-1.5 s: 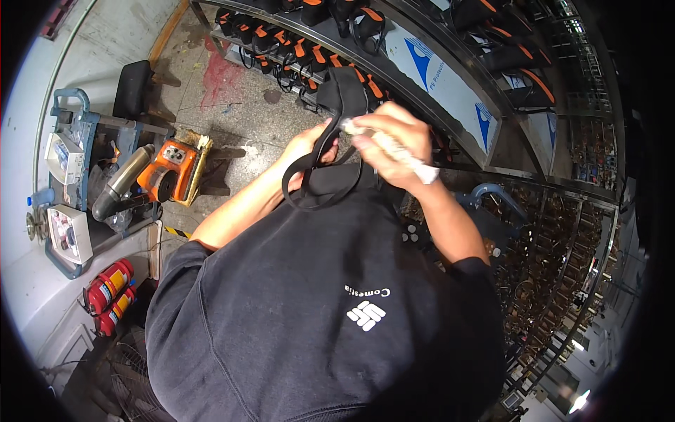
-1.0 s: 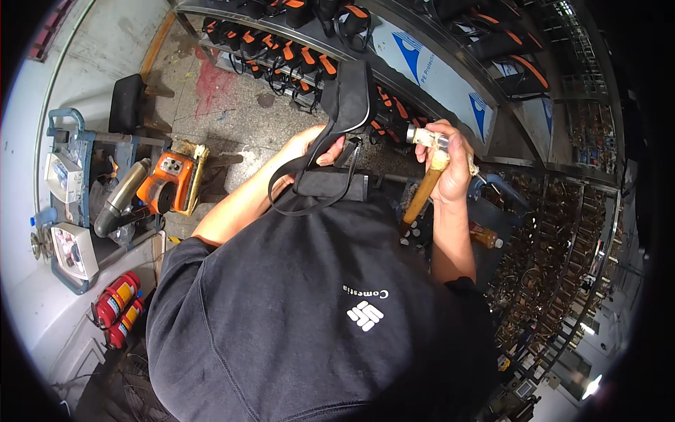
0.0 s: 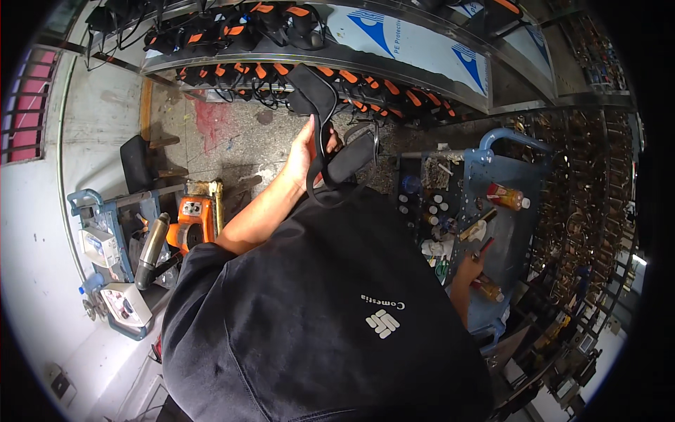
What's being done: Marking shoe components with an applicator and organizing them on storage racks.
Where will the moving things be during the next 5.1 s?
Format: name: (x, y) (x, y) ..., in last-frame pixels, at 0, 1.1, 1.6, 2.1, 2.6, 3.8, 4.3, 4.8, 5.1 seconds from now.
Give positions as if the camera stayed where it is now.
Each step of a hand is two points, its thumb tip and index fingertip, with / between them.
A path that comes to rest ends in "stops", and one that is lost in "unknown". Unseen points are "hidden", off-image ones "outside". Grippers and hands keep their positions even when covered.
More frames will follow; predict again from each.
black high-heeled sandal with orange insole: (325, 132) (168, 197) (156, 199) (153, 196) (192, 176) (268, 159) (273, 149) (269, 141) (278, 140)
left hand: (311, 116)/(331, 130) (159, 202)/(163, 202) (151, 204)/(152, 203) (146, 199)/(148, 198) (189, 172)/(204, 177) (265, 185)/(257, 177) (253, 171)/(244, 164) (244, 159)/(220, 149) (258, 156)/(227, 148)
right hand: (468, 249)/(473, 247) (413, 203)/(420, 196) (384, 218)/(389, 215) (328, 192)/(334, 189) (191, 177)/(180, 116) (273, 183)/(276, 127) (330, 174)/(324, 131) (334, 160)/(344, 121) (338, 163)/(344, 127)

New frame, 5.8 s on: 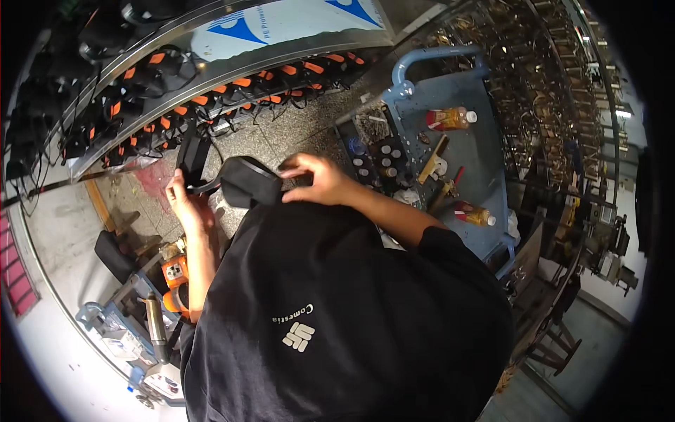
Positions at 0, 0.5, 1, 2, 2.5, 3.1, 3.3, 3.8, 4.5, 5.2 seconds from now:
black high-heeled sandal with orange insole: (227, 179) (246, 158) (213, 183) (183, 223) (186, 232) (183, 236) (183, 238) (187, 243) (183, 250) (184, 259)
white syringe applicator: hidden hidden (316, 111) (202, 218) (207, 228) (219, 228) (225, 228) (235, 237) (241, 248) (253, 254)
left hand: (176, 177)/(178, 170) (210, 138)/(212, 139) (170, 168)/(170, 171) (150, 200)/(144, 204) (155, 206)/(144, 210) (155, 211)/(143, 215) (156, 214)/(143, 214) (158, 219)/(144, 220) (159, 227)/(141, 226) (161, 238)/(142, 235)
right hand: (290, 188)/(287, 166) (367, 78)/(365, 76) (333, 113)/(332, 112) (212, 222)/(217, 216) (221, 232)/(226, 229) (234, 230)/(240, 224) (242, 231)/(251, 224) (253, 240)/(263, 236) (258, 251)/(269, 251) (273, 254)/(285, 253)

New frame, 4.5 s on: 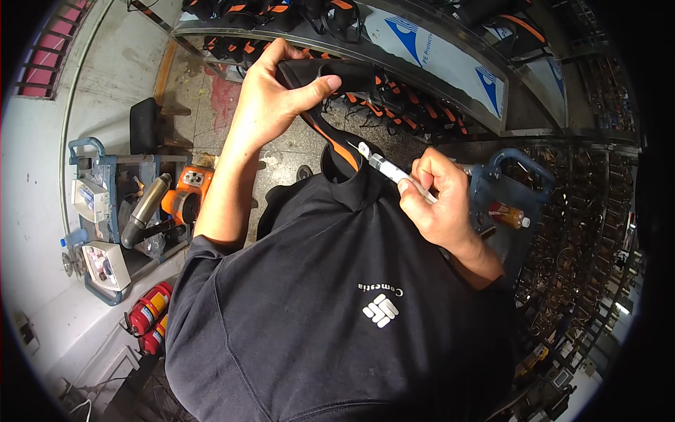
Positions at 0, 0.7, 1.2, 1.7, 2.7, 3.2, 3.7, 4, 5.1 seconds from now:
black high-heeled sandal with orange insole: (329, 129) (327, 136) (328, 136) (310, 112) (378, 112) (363, 139) (331, 157) (298, 150) (278, 144)
white syringe applicator: (393, 172) (405, 184) (403, 186) (457, 138) (458, 107) (439, 139) (427, 157) (365, 105) (291, 132)
left hand: (334, 85)/(309, 70) (335, 93)/(305, 76) (318, 88)/(296, 73) (259, 86)/(245, 81) (353, 89)/(346, 49) (340, 93)/(336, 55) (290, 125)/(283, 89) (254, 135)/(240, 92) (247, 122)/(243, 72)
right hand: (406, 187)/(426, 191) (424, 197)/(444, 202) (423, 198)/(442, 200) (413, 162)/(423, 137) (443, 130)/(439, 112) (436, 181)/(438, 174) (428, 165)/(429, 161) (386, 117)/(396, 105) (323, 145)/(344, 144)

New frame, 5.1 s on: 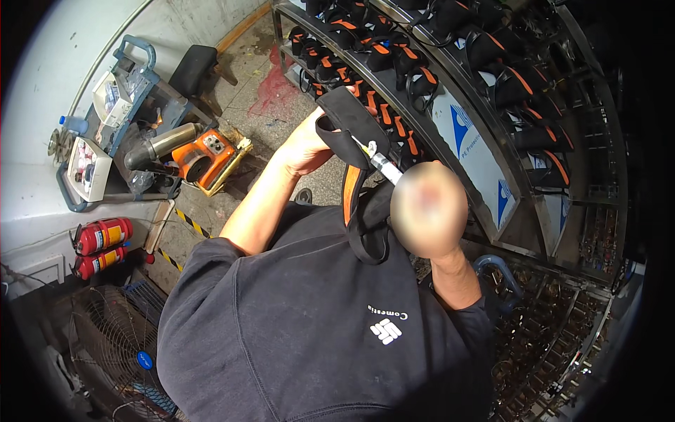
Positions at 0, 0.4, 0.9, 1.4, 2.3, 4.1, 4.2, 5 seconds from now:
black high-heeled sandal with orange insole: (356, 169) (360, 171) (349, 168) (333, 173) (318, 169) (318, 162) (331, 160) (391, 177)
white syringe applicator: (388, 169) (384, 174) (379, 180) (359, 188) (342, 188) (426, 241) (430, 262) hidden
left hand: (349, 137)/(358, 93) (350, 137)/(357, 88) (337, 131)/(341, 90) (318, 139)/(320, 108) (301, 134)/(315, 117) (338, 149)/(351, 146) (362, 162)/(371, 157) (412, 157)/(418, 161)

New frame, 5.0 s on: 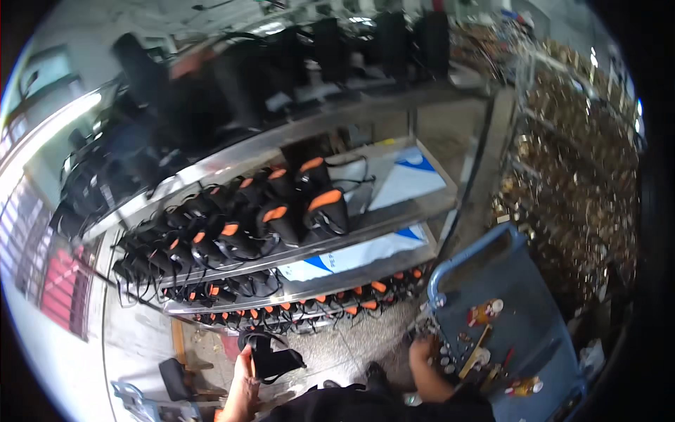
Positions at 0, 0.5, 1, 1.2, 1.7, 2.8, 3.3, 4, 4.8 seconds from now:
black high-heeled sandal with orange insole: (269, 359) (257, 336) outside (158, 31) (162, 58) (162, 58) (162, 58) hidden hidden
black high-heeled sandal with orange insole: hidden hidden hidden hidden hidden outside (194, 358) (218, 364) (225, 380)
left hand: (253, 341)/(261, 338) (234, 330)/(232, 316) (218, 371)/(213, 345) (232, 379)/(233, 358) (245, 378)/(249, 367) (230, 375)/(230, 366) (173, 381)/(171, 358) (203, 379)/(206, 366) (193, 377)/(205, 363)
right hand: (412, 338)/(421, 336) (286, 368)/(267, 349) (132, 23)/outside (157, 34)/(170, 1) outside outside (237, 359)/(219, 333) (232, 359)/(229, 341) (255, 393)/(240, 386)

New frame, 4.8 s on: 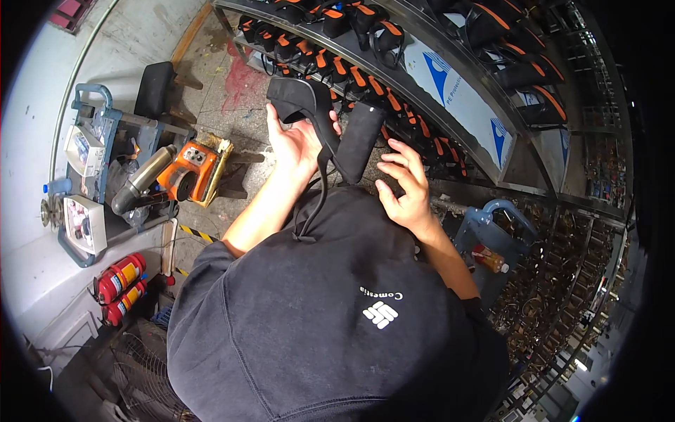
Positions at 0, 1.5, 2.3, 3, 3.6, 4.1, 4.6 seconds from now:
black high-heeled sandal with orange insole: (329, 135) (336, 138) (380, 149) (405, 176) (393, 164) (374, 157) (371, 152)
small metal hand tool: hidden hidden hidden hidden (423, 187) (368, 178) (365, 179)
left hand: (268, 104)/(316, 95) (289, 107)/(323, 107) (343, 108)/(369, 115) (408, 153)/(411, 162) (394, 142)/(400, 155) (377, 148)/(382, 146) (374, 144)/(379, 139)
right hand: (379, 184)/(377, 166) (367, 182)/(364, 176) (392, 191)/(395, 189) (457, 251)/(462, 248) (428, 193)/(429, 185) (373, 201)/(372, 199) (365, 198)/(364, 197)

